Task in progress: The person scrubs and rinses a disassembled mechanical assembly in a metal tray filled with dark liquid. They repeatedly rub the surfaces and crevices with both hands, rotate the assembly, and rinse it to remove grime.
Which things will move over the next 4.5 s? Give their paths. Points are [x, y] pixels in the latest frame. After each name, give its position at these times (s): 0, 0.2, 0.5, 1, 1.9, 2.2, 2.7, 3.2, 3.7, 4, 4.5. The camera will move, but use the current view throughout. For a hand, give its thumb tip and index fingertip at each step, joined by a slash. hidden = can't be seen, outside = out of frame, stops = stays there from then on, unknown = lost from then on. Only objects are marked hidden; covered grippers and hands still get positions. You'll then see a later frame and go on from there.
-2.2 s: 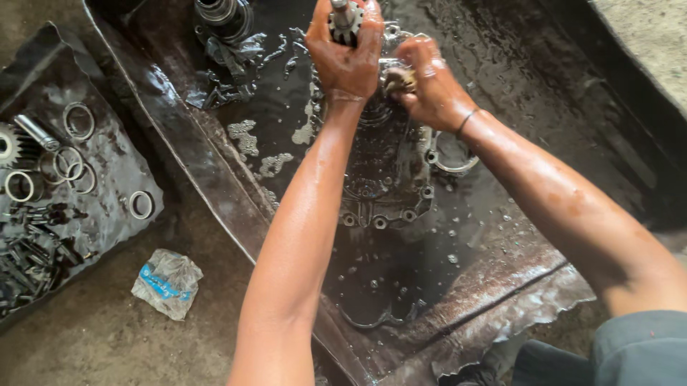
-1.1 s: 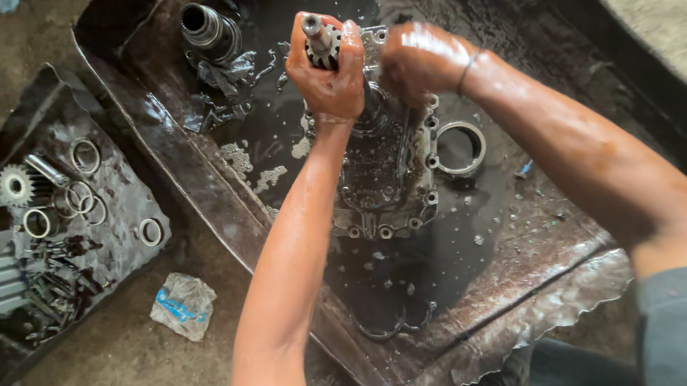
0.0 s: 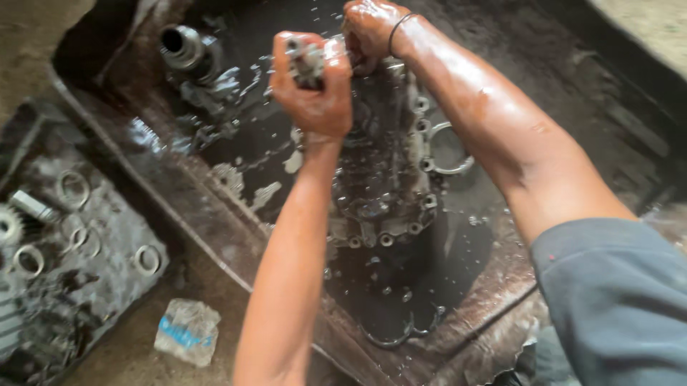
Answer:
metal gearbox cover with splined shaft: [365, 139] [379, 140] [380, 143] [380, 140] [369, 157] [383, 166] [395, 130] stops
small dirty brown scrubbing rag: [356, 56] [359, 58] [332, 56] [349, 61] [384, 70] [410, 141] [380, 178] [359, 74] [368, 63] [370, 70] [373, 79]
left hand: [329, 49]/[318, 51] [324, 51]/[317, 57] [327, 51]/[321, 58] [330, 55]/[324, 61] [343, 52]/[327, 62] [384, 93]/[353, 56] [374, 152]/[389, 152] [348, 59]/[352, 52] [361, 65]/[366, 54] [346, 64]/[346, 51] [369, 58]/[360, 48]
right hand: [353, 63]/[355, 53] [365, 51]/[359, 39] [339, 68]/[340, 56] [336, 65]/[338, 55] [396, 80]/[399, 76] [413, 144]/[412, 129] [372, 200]/[381, 183] [373, 185]/[397, 150] [373, 190]/[392, 154] stops

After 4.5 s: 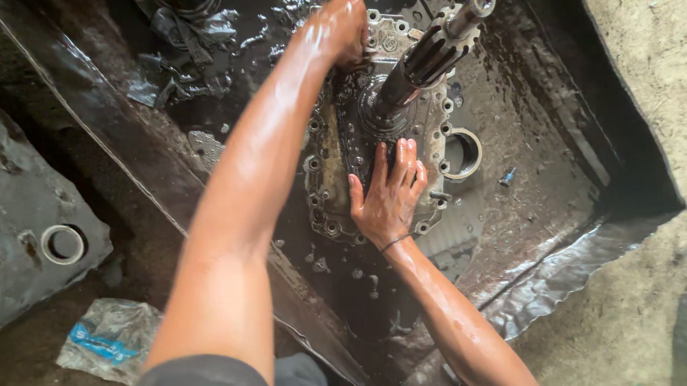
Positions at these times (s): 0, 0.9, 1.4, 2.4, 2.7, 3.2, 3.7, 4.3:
small dirty brown scrubbing rag: [360, 59] [356, 61] [355, 50] [353, 28] [361, 22] [353, 32] [332, 20] [328, 14]
left hand: [366, 35]/[360, 20] [350, 43]/[354, 31] [364, 33]/[366, 21] [335, 8]/outside [346, 13]/outside [352, 7]/outside [324, 30]/[319, 16] [318, 18]/[317, 11]
right hand: [352, 178]/[387, 145] [356, 173]/[390, 142] [359, 173]/[392, 142] [360, 174]/[393, 143] [359, 171]/[392, 139] [361, 173]/[394, 142] [360, 169]/[392, 137] [361, 166]/[393, 134]

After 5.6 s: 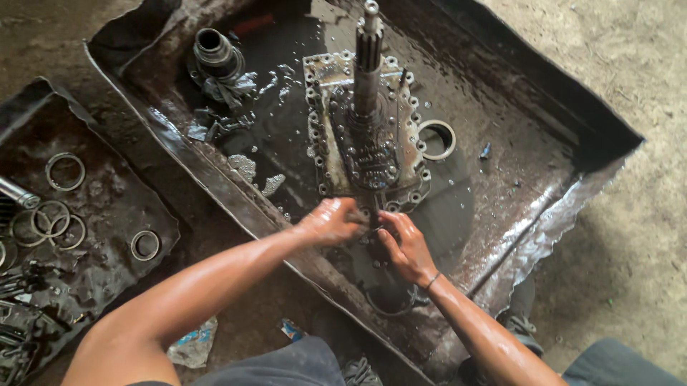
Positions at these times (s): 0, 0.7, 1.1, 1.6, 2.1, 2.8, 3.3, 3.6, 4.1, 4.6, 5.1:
small dirty brown scrubbing rag: [366, 219] [420, 196] [420, 201] [418, 216] [424, 160] [433, 31] [396, 53] [378, 64] [374, 73] [370, 81] [371, 129]
left hand: [358, 224]/[353, 213] [362, 182]/[363, 177] [362, 184]/[364, 178] [364, 181]/[365, 176] [426, 146]/[430, 135] [380, 198]/[375, 154] [367, 211]/[367, 161] [363, 209]/[365, 159] [362, 203]/[364, 152] [359, 206]/[361, 154] [356, 206]/[361, 155]
right hand: [382, 231]/[382, 212] [416, 214]/[429, 187] [427, 209]/[437, 193] [413, 219]/[412, 207] [434, 142]/[424, 133] [437, 27]/[427, 20] [398, 14]/[396, 7] [378, 75]/[381, 41] [366, 85]/[356, 78] [371, 79]/[368, 74] [382, 143]/[383, 136]

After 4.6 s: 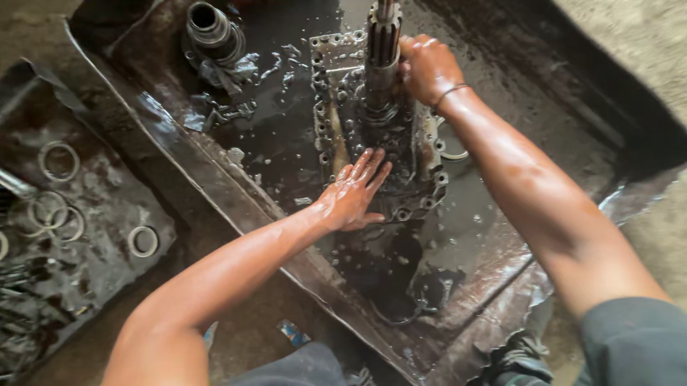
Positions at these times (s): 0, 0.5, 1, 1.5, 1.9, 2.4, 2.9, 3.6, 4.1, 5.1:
small dirty brown scrubbing rag: [405, 71] [402, 130] [420, 211] [382, 204] [442, 189] [373, 203] [471, 186] [455, 200] [462, 194] [461, 197]
left hand: [381, 222]/[388, 162] [378, 219]/[388, 162] [364, 209]/[378, 162] [357, 206]/[377, 164] [347, 198]/[376, 161] [349, 203]/[378, 166] [347, 204]/[376, 169] stops
right hand: [406, 68]/[402, 62] [414, 148]/[415, 139] [428, 222]/[426, 210] [385, 225]/[380, 209] [457, 202]/[446, 191] [378, 236]/[366, 223] [488, 206]/[486, 191] [458, 204]/[458, 193] [467, 198]/[468, 188] [466, 203]/[465, 192]

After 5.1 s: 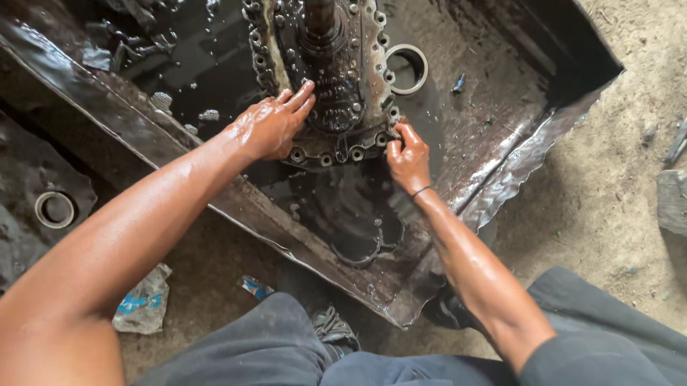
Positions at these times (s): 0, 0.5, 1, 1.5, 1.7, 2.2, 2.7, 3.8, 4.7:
small dirty brown scrubbing rag: [395, 130] [396, 122] [412, 132] [381, 169] [397, 158] [372, 166] [368, 160] [391, 151] hidden
right hand: [400, 136]/[398, 125] [398, 134]/[397, 124] [399, 163]/[408, 141] [384, 184]/[384, 158] [389, 153]/[396, 142] [368, 162]/[375, 157] [367, 155]/[372, 148] [397, 140]/[395, 134] unknown

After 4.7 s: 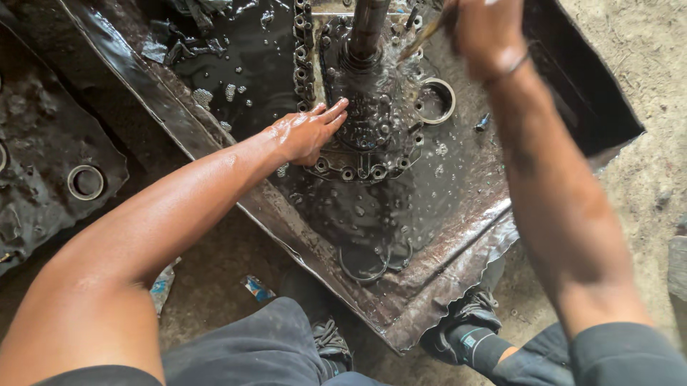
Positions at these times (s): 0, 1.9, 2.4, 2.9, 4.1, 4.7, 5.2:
small dirty brown scrubbing rag: hidden [393, 35] [431, 150] [428, 169] [402, 73] [439, 135] [411, 172]
left hand: [306, 149]/[343, 113] [307, 145]/[344, 107] [317, 143]/[348, 107] [318, 145]/[348, 108] [320, 80]/[325, 66] [320, 106]/[327, 93] [313, 126]/[317, 107]

